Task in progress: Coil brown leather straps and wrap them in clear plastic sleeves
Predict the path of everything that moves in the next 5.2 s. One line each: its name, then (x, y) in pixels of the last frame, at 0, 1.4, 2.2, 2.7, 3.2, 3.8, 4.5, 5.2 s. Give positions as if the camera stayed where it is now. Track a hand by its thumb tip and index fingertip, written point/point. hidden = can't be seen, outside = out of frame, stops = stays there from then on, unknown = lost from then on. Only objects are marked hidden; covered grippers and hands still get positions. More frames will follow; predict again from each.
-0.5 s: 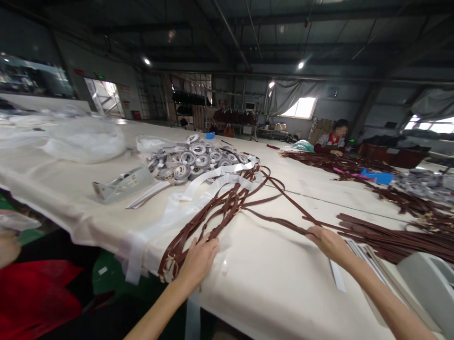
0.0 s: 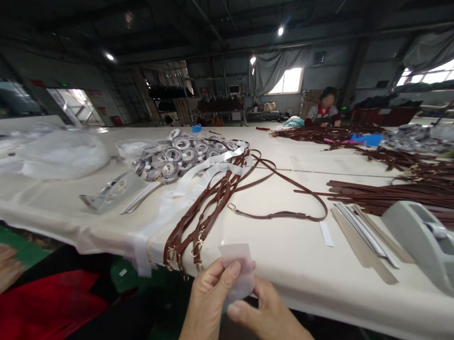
brown leather strap with gold buckle: (321, 201) (321, 201) (325, 204) (313, 200) (302, 189) (293, 199) (286, 209) (283, 219)
clear plastic sleeve: (238, 271) hidden hidden (242, 292) (252, 294) (249, 298) (253, 295) (248, 304)
right hand: (236, 306)/(227, 291) (258, 244)/(253, 244) (291, 239)/(302, 260) (297, 235)/(301, 245) (306, 206)/(308, 211) (290, 213)/(292, 215) (268, 251)/(268, 251) (268, 250)/(260, 256)

